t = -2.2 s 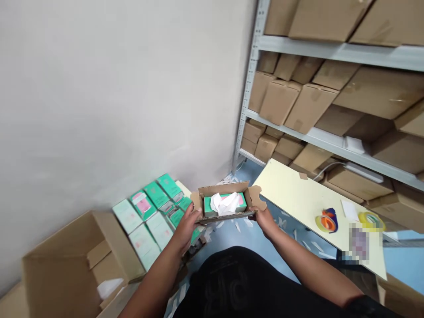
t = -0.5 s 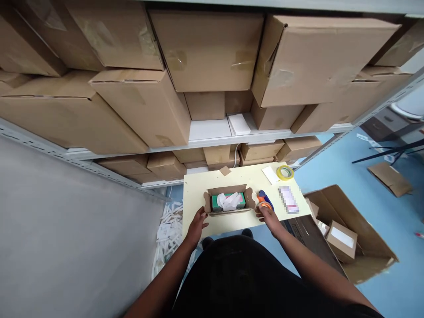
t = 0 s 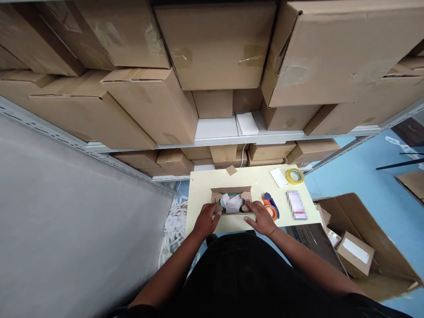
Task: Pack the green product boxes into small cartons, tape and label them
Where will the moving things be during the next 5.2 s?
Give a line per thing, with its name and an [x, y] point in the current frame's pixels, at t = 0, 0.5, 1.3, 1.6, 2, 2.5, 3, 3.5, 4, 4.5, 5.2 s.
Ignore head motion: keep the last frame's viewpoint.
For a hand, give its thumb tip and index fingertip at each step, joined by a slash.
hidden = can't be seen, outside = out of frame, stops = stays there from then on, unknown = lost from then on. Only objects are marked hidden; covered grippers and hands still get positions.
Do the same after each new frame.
orange and blue tape dispenser: [270, 208] [270, 208] [270, 206] [268, 203] [248, 194] [234, 198] [234, 199] [232, 204] [231, 200] [237, 199] [259, 200]
left hand: [220, 211]/[220, 203] [215, 201]/[212, 187] [223, 204]/[226, 204] [225, 203]/[227, 202] [219, 192]/[226, 202] [218, 199]/[223, 200] [203, 200]/[205, 203] [209, 205]/[211, 211] [222, 218]/[220, 197] [228, 216]/[222, 193] [228, 215]/[223, 192]
right hand: [246, 217]/[244, 202] [247, 204]/[248, 196] [270, 211]/[274, 207] [272, 206]/[272, 205] [254, 200]/[252, 186] [235, 203]/[234, 189] [234, 207]/[233, 193] [234, 208]/[231, 195] [236, 207]/[233, 194] [245, 205]/[241, 194] [268, 205]/[260, 192]

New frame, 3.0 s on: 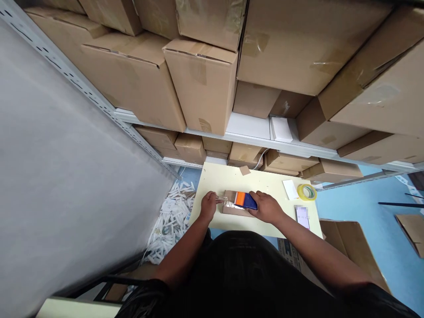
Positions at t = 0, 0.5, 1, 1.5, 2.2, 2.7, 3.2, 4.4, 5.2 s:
small cardboard carton: [238, 205] [236, 206] [241, 207] [244, 207] [246, 204] [246, 205] [243, 204] [245, 190] [245, 190]
orange and blue tape dispenser: [245, 201] [242, 203] [245, 201] [254, 201] [272, 206] [279, 221] [276, 210] [276, 208] [289, 216]
left hand: [216, 194]/[218, 197] [219, 200]/[219, 206] [231, 217]/[233, 195] [236, 215]/[236, 191] [237, 215]/[236, 191] [238, 215]/[237, 192] [227, 215]/[223, 199] [252, 212]/[250, 216] [276, 202]/[273, 205]
right hand: [248, 209]/[248, 194] [247, 210]/[246, 196] [248, 209]/[247, 195] [259, 209]/[256, 197] [277, 214]/[271, 199] [277, 219]/[276, 215] [272, 218]/[274, 206] [278, 213]/[277, 210] [277, 222]/[281, 213]

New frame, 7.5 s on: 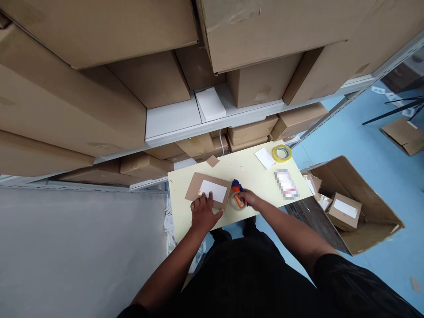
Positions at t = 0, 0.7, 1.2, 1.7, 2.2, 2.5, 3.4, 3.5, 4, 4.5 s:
orange and blue tape dispenser: [238, 195] [235, 199] [234, 202] [231, 179] [234, 218] [235, 199] [232, 183] [231, 182] [254, 225] [240, 223]
left hand: [220, 209]/[211, 192] [219, 204]/[207, 188] [220, 203]/[207, 188] [225, 212]/[218, 190] [231, 196]/[218, 178] [229, 206]/[218, 186] [224, 214]/[214, 191] [223, 215]/[215, 191] [224, 209]/[214, 188] [223, 209]/[214, 189]

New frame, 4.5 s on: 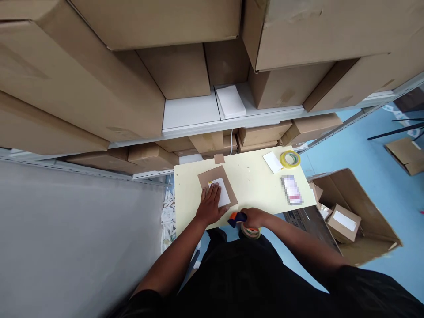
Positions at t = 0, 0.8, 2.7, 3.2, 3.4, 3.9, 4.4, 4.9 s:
small cardboard carton: [218, 187] [218, 189] [217, 202] stops
orange and blue tape dispenser: [244, 223] [256, 198] [256, 200] [256, 200] [256, 200] [254, 195] [255, 196] [205, 125]
left hand: [228, 207]/[221, 187] [228, 206]/[222, 188] [195, 208]/[197, 209] [192, 210]/[197, 207] [189, 208]/[193, 205] [191, 205]/[193, 202] [187, 212]/[189, 210] [185, 222]/[187, 220]
right hand: [246, 227]/[241, 218] [258, 197]/[260, 195] [240, 198]/[238, 200] [244, 200]/[242, 204] unknown

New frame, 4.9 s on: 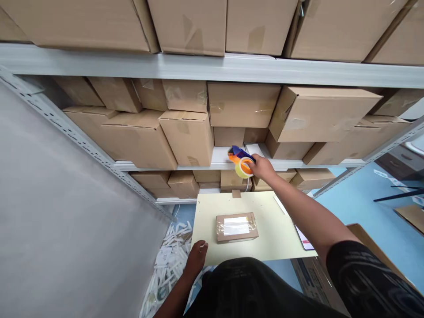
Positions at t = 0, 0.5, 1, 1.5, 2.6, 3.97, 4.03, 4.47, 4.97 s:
orange and blue tape dispenser: [242, 162] [233, 155] stops
white shipping label: [280, 204] [280, 204] [280, 204] [280, 204] [280, 204] [282, 196] [282, 195] [277, 191] [274, 193]
left hand: [206, 243]/[207, 244] [201, 257]/[201, 257] [216, 233]/[215, 231] [219, 231]/[219, 229] [234, 216]/[235, 215] [287, 205]/[285, 207] [288, 203]/[285, 205] [275, 186]/[274, 189] unknown
right hand: [249, 164]/[250, 162] [242, 154]/[246, 152] [262, 233]/[262, 236] [260, 234]/[256, 238] [266, 231]/[265, 236] [288, 229]/[285, 230] [288, 226]/[285, 228] [282, 200]/[281, 195] [279, 200]/[280, 192]

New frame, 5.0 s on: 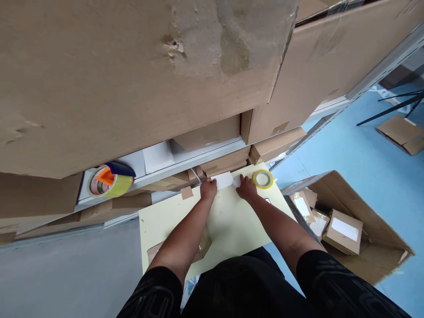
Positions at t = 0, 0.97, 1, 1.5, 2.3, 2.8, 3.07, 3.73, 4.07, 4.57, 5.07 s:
white shipping label: [221, 195] [157, 271] [152, 278] outside [124, 317] outside outside [142, 307] [143, 305] [124, 292] [129, 313]
label backing paper: hidden hidden hidden hidden outside [109, 305] outside hidden hidden hidden hidden
right hand: [239, 188]/[241, 174] [141, 295]/[152, 281] [135, 303]/[146, 287] outside [126, 316]/[141, 298] [133, 314]/outside [135, 312]/[137, 317] [142, 301]/[149, 301] [146, 302]/[153, 304] [137, 311]/[146, 310] outside

